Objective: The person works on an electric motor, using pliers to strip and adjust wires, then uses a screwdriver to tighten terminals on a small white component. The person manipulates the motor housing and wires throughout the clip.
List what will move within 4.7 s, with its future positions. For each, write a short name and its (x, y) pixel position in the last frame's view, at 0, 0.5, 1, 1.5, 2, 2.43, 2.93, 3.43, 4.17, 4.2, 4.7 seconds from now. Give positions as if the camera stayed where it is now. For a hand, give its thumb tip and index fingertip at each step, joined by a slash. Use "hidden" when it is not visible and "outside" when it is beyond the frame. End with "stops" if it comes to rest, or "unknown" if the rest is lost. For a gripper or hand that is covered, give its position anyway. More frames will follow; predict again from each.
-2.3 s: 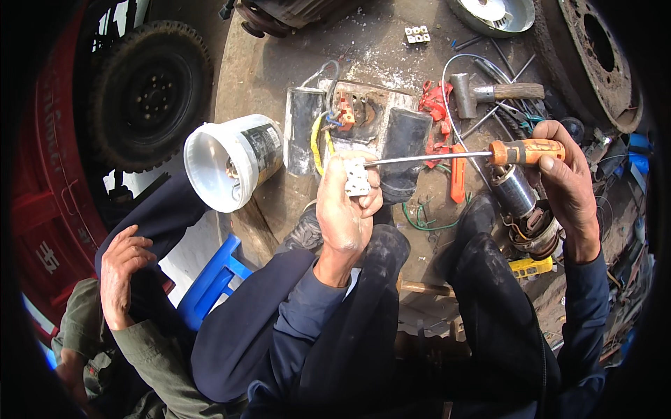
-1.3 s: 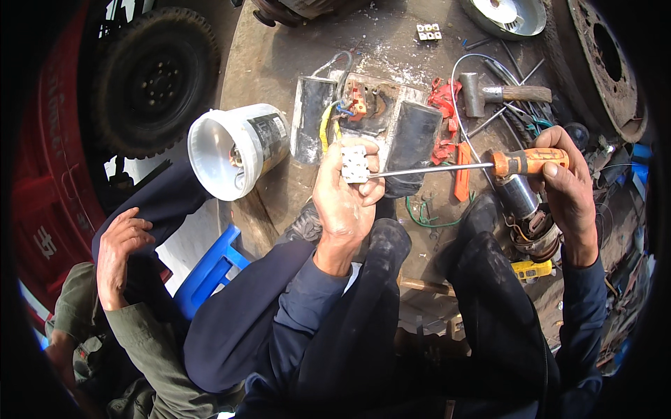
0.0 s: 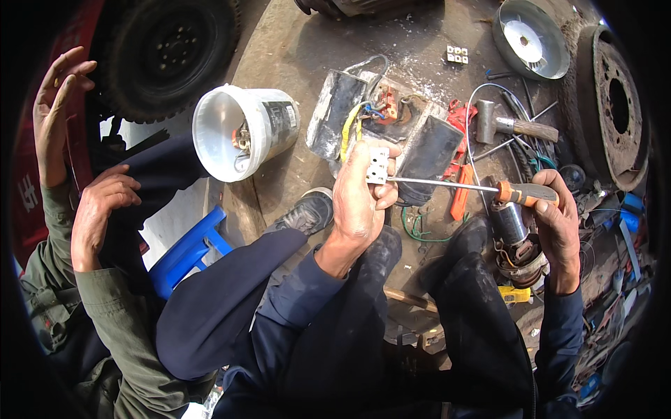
orange and black screwdriver: (501, 191) (506, 189) (505, 188) (508, 191) (507, 193) (546, 183) (538, 183) (532, 180) (534, 192) (534, 192) (529, 211)
white terminal block: (376, 166) (376, 170) (377, 169) (378, 170) (383, 170) (383, 166) (386, 171) (391, 180) (390, 190) (386, 189) (390, 197)
left hand: (354, 142)/(390, 150) (354, 146)/(389, 153) (353, 146)/(385, 152) (356, 144)/(388, 154) (360, 143)/(396, 153) (399, 172)/(400, 144) (391, 179)/(386, 162) (403, 187)/(395, 167) (399, 195)/(398, 177) (399, 195)/(398, 176) (398, 205)/(401, 186)
right hand: (543, 196)/(536, 183) (550, 199)/(539, 186) (550, 197)/(537, 184) (550, 194)/(548, 177) (549, 190)/(541, 179) (591, 192)/(581, 179) (592, 191)/(587, 171) (587, 185)/(582, 167) (580, 197)/(579, 179) (582, 203)/(583, 180) (578, 228)/(588, 196)

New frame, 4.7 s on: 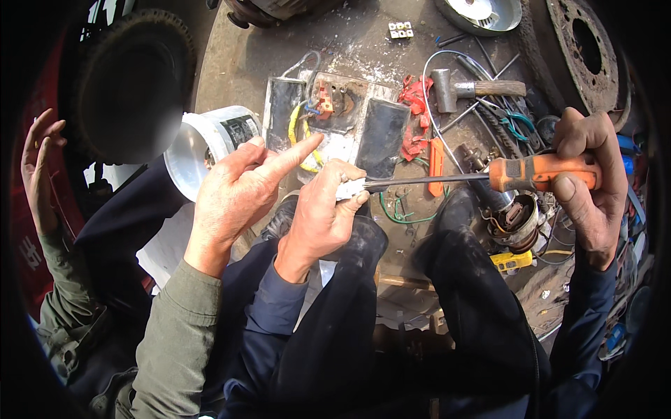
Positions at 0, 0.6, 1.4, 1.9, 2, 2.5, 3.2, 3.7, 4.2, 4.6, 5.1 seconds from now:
orange and black screwdriver: (494, 175) (501, 175) (505, 173) (505, 167) (505, 167) (502, 163) (505, 160) (513, 160) (499, 160) (494, 164) (495, 156)
right hand: (554, 184)/(563, 146) (580, 182)/(571, 144) (575, 182)/(567, 143) (569, 161)/(562, 122) (565, 148)/(558, 123) (571, 158)/(558, 128) (568, 138)/(553, 106) (576, 174)/(567, 130) (565, 165)/(556, 123) (552, 165)/(553, 130) (566, 163)/(556, 119)

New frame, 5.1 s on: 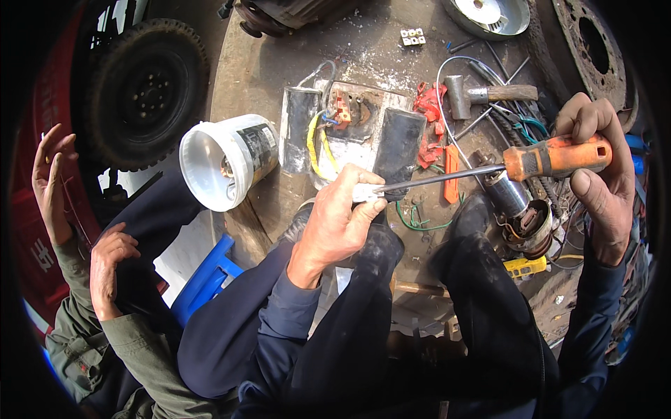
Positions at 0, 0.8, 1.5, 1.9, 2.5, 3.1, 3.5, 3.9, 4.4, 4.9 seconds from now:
orange and black screwdriver: (510, 164) (504, 149) (498, 138) (501, 144) (499, 146) (500, 145) (505, 139) (501, 141) (510, 151) (511, 165)
white terminal block: (367, 192) (370, 195) (372, 203) (374, 204) (372, 205) (375, 205) (377, 204) (379, 205) (378, 215) (375, 216)
left hand: (382, 200)/(377, 185) (388, 207)/(379, 194) (393, 217)/(383, 208) (395, 218)/(386, 208) (394, 219)/(386, 209) (396, 221)/(390, 211) (396, 220)/(390, 207) (398, 222)/(392, 207) (396, 229)/(383, 214) (390, 227)/(379, 208)
right hand: (578, 171)/(568, 126) (562, 119)/(546, 108) (552, 97)/(526, 79) (554, 111)/(531, 94) (553, 103)/(533, 83) (545, 106)/(528, 97) (557, 103)/(545, 102) (551, 102)/(540, 104) (561, 122)/(553, 106) (575, 140)/(565, 132)

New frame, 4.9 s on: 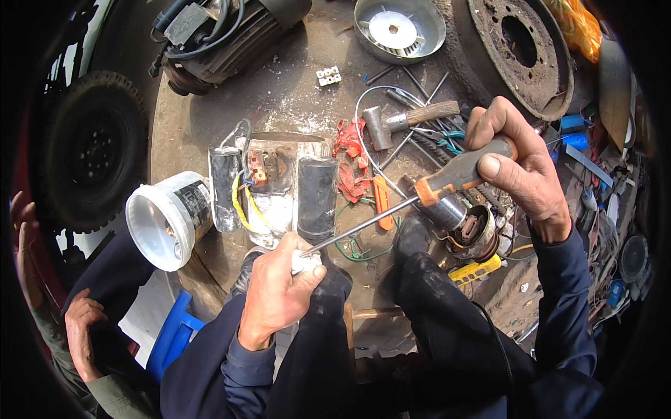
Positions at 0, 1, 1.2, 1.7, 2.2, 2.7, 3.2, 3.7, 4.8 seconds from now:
orange and black screwdriver: (423, 194) (442, 194) (441, 194) (440, 200) (433, 197) (428, 200) (440, 195) (427, 190) (419, 167)
white terminal block: (306, 261) (306, 262) (303, 261) (300, 259) (298, 261) (277, 256) (294, 257) (308, 257) (318, 256)
left hand: (322, 269)/(309, 253) (322, 267)/(310, 260) (320, 266)/(307, 260) (321, 266)/(304, 260) (320, 266)/(306, 256) (294, 262)/(282, 242) (313, 262)/(301, 254) (327, 265)/(313, 255) (341, 270)/(329, 261)
right hand: (485, 155)/(480, 145) (491, 158)/(473, 145) (484, 153)/(468, 144) (480, 161)/(468, 157) (469, 167)/(461, 150) (470, 171)/(457, 152) (483, 167)/(468, 151) (476, 141)/(466, 125) (466, 118)/(449, 124)

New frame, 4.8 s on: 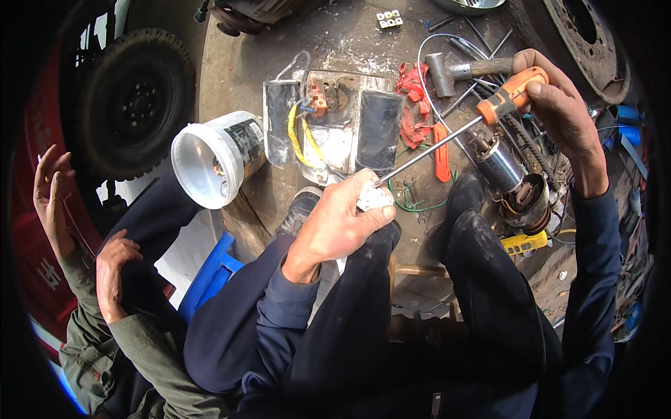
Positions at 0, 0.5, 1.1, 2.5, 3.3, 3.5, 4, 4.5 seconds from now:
white terminal block: (374, 196) (377, 195) (372, 195) (365, 188) (361, 188) stops
left hand: (396, 213)/(385, 203) (400, 212)/(388, 204) (398, 212)/(387, 206) (388, 201)/(378, 198) (385, 203)/(376, 194) (384, 207)/(376, 191) (378, 205)/(371, 190) (379, 201)/(371, 188)
right hand: (535, 71)/(516, 76) (524, 64)/(503, 58) (528, 69)/(511, 72) (530, 73)/(518, 80) (529, 70)/(510, 72) (544, 80)/(527, 76) (538, 82)/(530, 85) (538, 80)/(524, 77)

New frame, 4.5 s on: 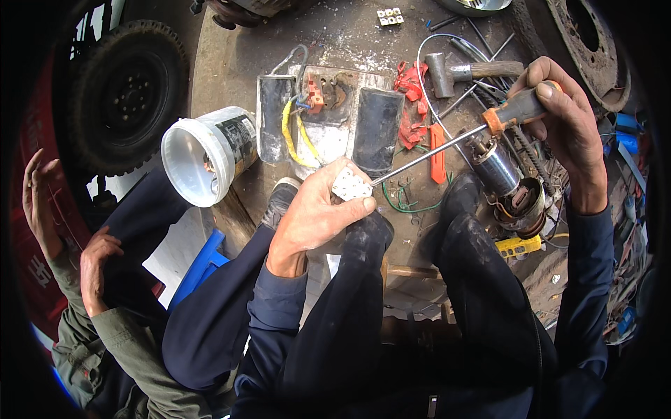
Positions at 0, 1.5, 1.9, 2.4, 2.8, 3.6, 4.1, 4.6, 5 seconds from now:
orange and black screwdriver: (490, 124) (484, 124) (495, 113) (522, 102) (504, 96) (511, 96) (512, 98) (506, 100) (506, 99)
white terminal block: (352, 185) (352, 184) (345, 178) (314, 158) (324, 140) (330, 144) stops
left hand: (375, 203)/(367, 189) (378, 203)/(366, 191) (365, 189)/(362, 176) (318, 162)/(317, 138) (335, 155)/(327, 132) (309, 103)/(306, 70) (318, 98)/(326, 75) (325, 113)/(328, 102) (305, 122)/(301, 103)
right hand: (544, 86)/(528, 82) (536, 80)/(516, 81) (550, 83)/(531, 76) (552, 109)/(538, 101) (526, 142)/(493, 105) (516, 117)/(522, 110) (516, 115)/(524, 109) (510, 112)/(522, 108) (509, 113)/(520, 106)

